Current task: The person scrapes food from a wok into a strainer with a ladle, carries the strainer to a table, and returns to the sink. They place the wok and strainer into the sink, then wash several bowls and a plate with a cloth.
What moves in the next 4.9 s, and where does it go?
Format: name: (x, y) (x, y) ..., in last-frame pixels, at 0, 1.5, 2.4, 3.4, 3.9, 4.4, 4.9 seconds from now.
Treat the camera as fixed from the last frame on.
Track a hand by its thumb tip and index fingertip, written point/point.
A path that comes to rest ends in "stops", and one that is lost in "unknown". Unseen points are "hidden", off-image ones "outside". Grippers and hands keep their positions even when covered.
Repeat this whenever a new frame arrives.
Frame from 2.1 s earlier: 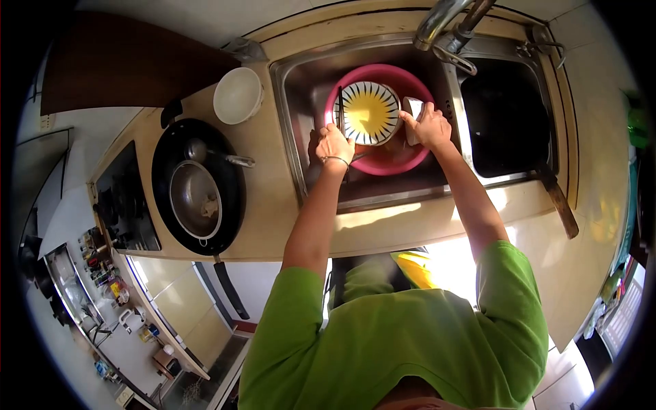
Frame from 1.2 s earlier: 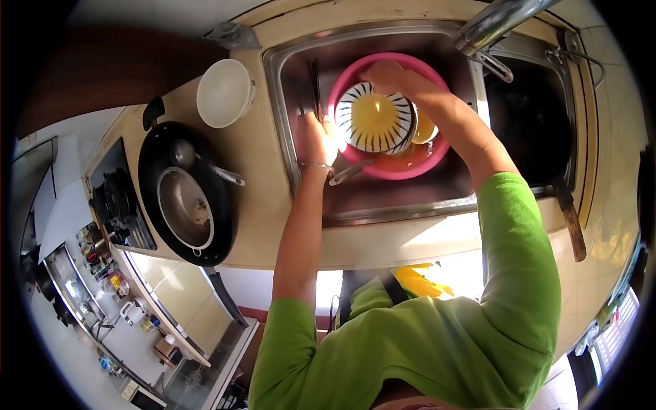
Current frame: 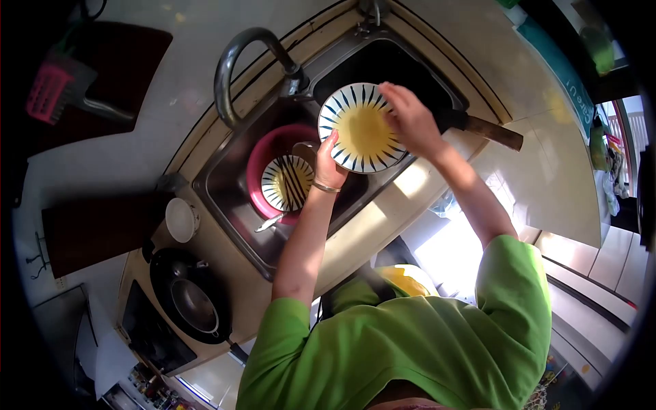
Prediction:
white bowl with blue stripes: (364, 128) (397, 81) (326, 152) (171, 336) (168, 327) (173, 313) (182, 310)
small beige dishcloth: hidden hidden hidden (195, 287) (202, 259) (218, 268) (184, 280)
left hand: (334, 131)/(348, 123) (383, 74)/(370, 63) (300, 158)/(308, 139) (161, 354)/(160, 347) (155, 339)/(154, 332) (161, 318)/(161, 316) (169, 321)/(170, 314)
right hand: (384, 114)/(386, 86) (403, 99)/(395, 97) (393, 96)/(396, 88) (193, 302)/(189, 297) (203, 275)/(200, 271) (217, 279)/(216, 275) (183, 296)/(177, 288)

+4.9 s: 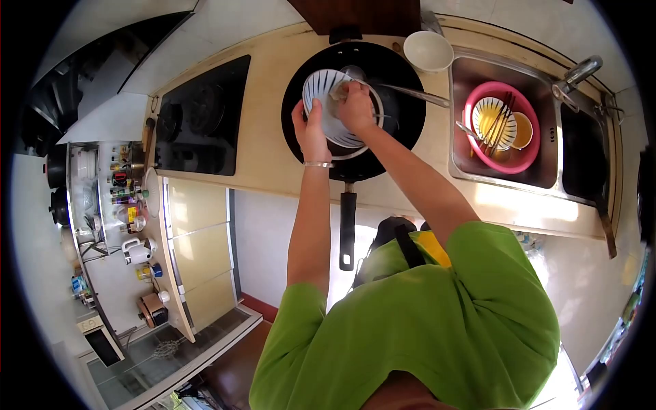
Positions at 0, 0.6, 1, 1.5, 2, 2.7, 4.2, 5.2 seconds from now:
white bowl with blue stripes: (333, 108) (333, 111) (327, 114) (324, 113) (336, 117) (299, 109) (328, 88) (295, 109)
small beige dishcloth: (338, 92) (333, 96) (339, 115) (328, 122) (307, 117) (351, 114) (371, 117) (343, 107)
left hand: (312, 100)/(306, 98) (307, 105)/(309, 101) (298, 108)/(302, 104) (297, 107)/(297, 104) (301, 116)/(304, 109) (286, 130)/(280, 117) (303, 107)/(292, 101) (314, 121)/(331, 107)
right hand: (340, 99)/(342, 88) (335, 103)/(334, 94) (341, 128)/(339, 124) (339, 140)/(332, 135) (309, 125)/(303, 109) (353, 115)/(348, 101) (363, 90)/(352, 85) (349, 111)/(348, 97)

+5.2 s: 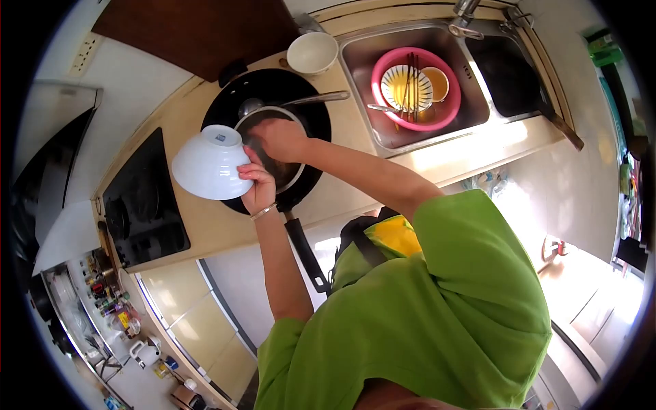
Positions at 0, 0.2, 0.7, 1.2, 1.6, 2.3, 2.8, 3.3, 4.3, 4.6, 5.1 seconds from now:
white bowl with blue stripes: (212, 164) (241, 138) (450, 79) (473, 97) (477, 96) (428, 45) (409, 70) (407, 74) (403, 80) stops
white bowl with blue stripes: (406, 88) (406, 88) (403, 93) (401, 96) (399, 95) (393, 92) (401, 93) (376, 92) (187, 189) (211, 178) (223, 166)
round metal strainer: (271, 149) (271, 149) (271, 149) (271, 149) (271, 149) (271, 149) (271, 149) (271, 149) (237, 140) (223, 126) (220, 130)
small beige dishcloth: (254, 141) (284, 153) (284, 153) (284, 153) (284, 153) (284, 153) (284, 153) (284, 153) (284, 153) (284, 153) (241, 134)
left hand: (233, 167)/(243, 147) (254, 162)/(254, 148) (388, 87)/(393, 94) (390, 71)/(389, 72) (387, 82)/(389, 82) (388, 89)/(370, 80) (395, 96)/(375, 77) (341, 111)/(343, 98) (162, 206)/(161, 192) (187, 178)/(184, 174) (203, 163)/(196, 164)
right hand: (259, 143)/(254, 131) (282, 110)/(278, 91) (469, 102)/(464, 83) (495, 116)/(488, 102) (497, 114)/(490, 103) (437, 51)/(424, 34) (394, 75)/(392, 74) (387, 49)/(377, 45) (247, 101)/(246, 92) (251, 98)/(252, 86) (244, 129)/(242, 124)

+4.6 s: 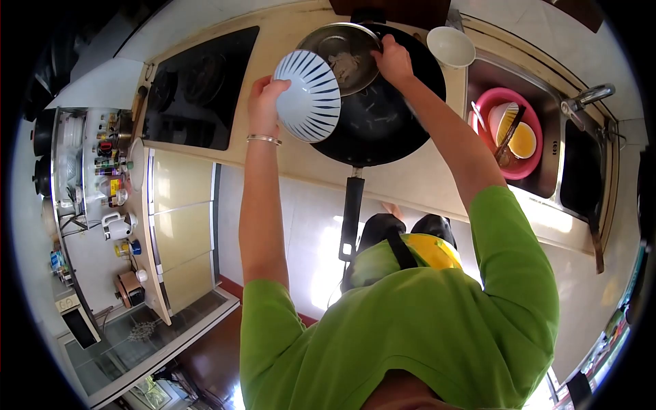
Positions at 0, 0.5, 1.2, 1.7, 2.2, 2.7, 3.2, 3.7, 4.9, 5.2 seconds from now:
white bowl with blue stripes: (306, 96) (317, 94) (331, 96) (363, 105) (360, 103) (347, 100) (350, 99) (357, 100) (336, 100) (324, 93)
small beige dishcloth: (344, 68) (345, 74) (364, 111) (346, 74) (360, 75) (372, 88) (364, 119) (339, 100) (364, 117) (369, 114)
left hand: (284, 82)/(278, 77) (302, 79)/(289, 77) (320, 79)/(308, 75) (330, 88)/(332, 91) (327, 91)/(329, 91) (321, 92)/(318, 89) (318, 92)/(319, 86) (305, 96)/(327, 89) (327, 104)/(311, 78) (306, 98)/(287, 77)
right hand: (375, 52)/(383, 43) (351, 73)/(351, 68) (370, 115)/(368, 105) (338, 85)/(345, 78) (342, 81)/(350, 69) (363, 93)/(367, 87) (352, 126)/(351, 121) (320, 107)/(323, 96) (364, 124)/(361, 120) (375, 114)/(374, 111)

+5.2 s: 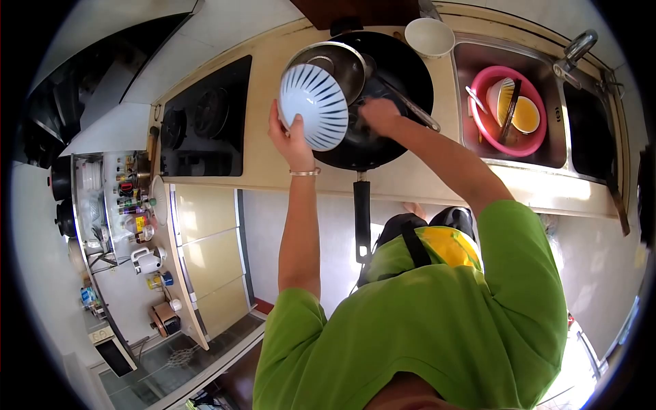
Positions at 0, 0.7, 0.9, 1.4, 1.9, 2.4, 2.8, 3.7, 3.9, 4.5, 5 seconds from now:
white bowl with blue stripes: (314, 108) (349, 90) (355, 91) (358, 106) (324, 90) (320, 98) (312, 105) (527, 99) (543, 92) (499, 76) (496, 93)
round metal strainer: (327, 73) (327, 73) (327, 73) (327, 73) (327, 73) (327, 73) (327, 73) (341, 73) (335, 71) (326, 74) (326, 74)
small beige dishcloth: (361, 119) (348, 92) (353, 50) (353, 63) (353, 75) (352, 85) (348, 96) (371, 119) stops
plain white bowl: (429, 37) (429, 37) (429, 37) (429, 37) (429, 37) (429, 37) (429, 37) (429, 37) (429, 37) (429, 37) (412, 43)
left hand: (298, 115)/(277, 100) (353, 117)/(363, 103) (345, 123)/(357, 115) (345, 120)/(352, 112) (321, 97)/(318, 98) (315, 109)/(316, 105) (317, 120)/(326, 116) (361, 72)/(361, 82) (385, 60)/(376, 59) (398, 41)/(380, 36) (399, 41)/(393, 36)
right hand: (370, 117)/(370, 115) (354, 100)/(347, 86) (356, 46)/(344, 41) (354, 74)/(340, 73) (349, 97)/(334, 92) (351, 80)/(343, 71) (353, 105)/(348, 99) (543, 123)/(539, 102) (558, 110)/(557, 84) (506, 75)/(491, 65) (503, 87)/(486, 83)

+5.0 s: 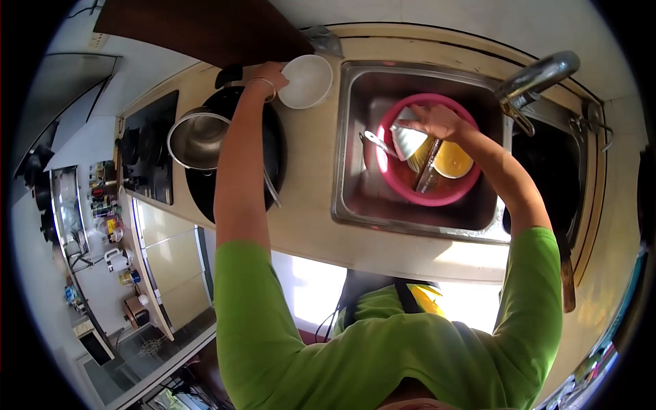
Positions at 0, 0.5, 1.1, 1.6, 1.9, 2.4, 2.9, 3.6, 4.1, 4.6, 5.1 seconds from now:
small beige dishcloth: (250, 174) (250, 174) (243, 172) (239, 159) (225, 160) (225, 160) (228, 153) (220, 154) (227, 150) (234, 157) (232, 185)
plain white bowl: (304, 81) (286, 69) (208, 175) (229, 168) (243, 167) (248, 166) (238, 169) (238, 167) (227, 166) (223, 167) (223, 171)
left hand: (288, 81)/(287, 73) (266, 84)/(272, 68) (198, 176)/(195, 170) (219, 167)/(214, 153) (217, 160)/(230, 156) (220, 157)/(233, 151) (216, 163)/(226, 155) (212, 160)/(228, 155) (208, 162)/(220, 154) (206, 163)/(211, 152) (205, 166)/(210, 154)
right hand: (426, 122)/(400, 119) (417, 111)/(397, 98) (250, 177)/(253, 173) (240, 161)/(244, 152) (227, 162)/(234, 149) (227, 165)/(228, 155) (231, 158)/(234, 148) (225, 158)/(231, 145) (231, 159)/(235, 149) (238, 169)/(237, 164) (239, 188)/(235, 184)

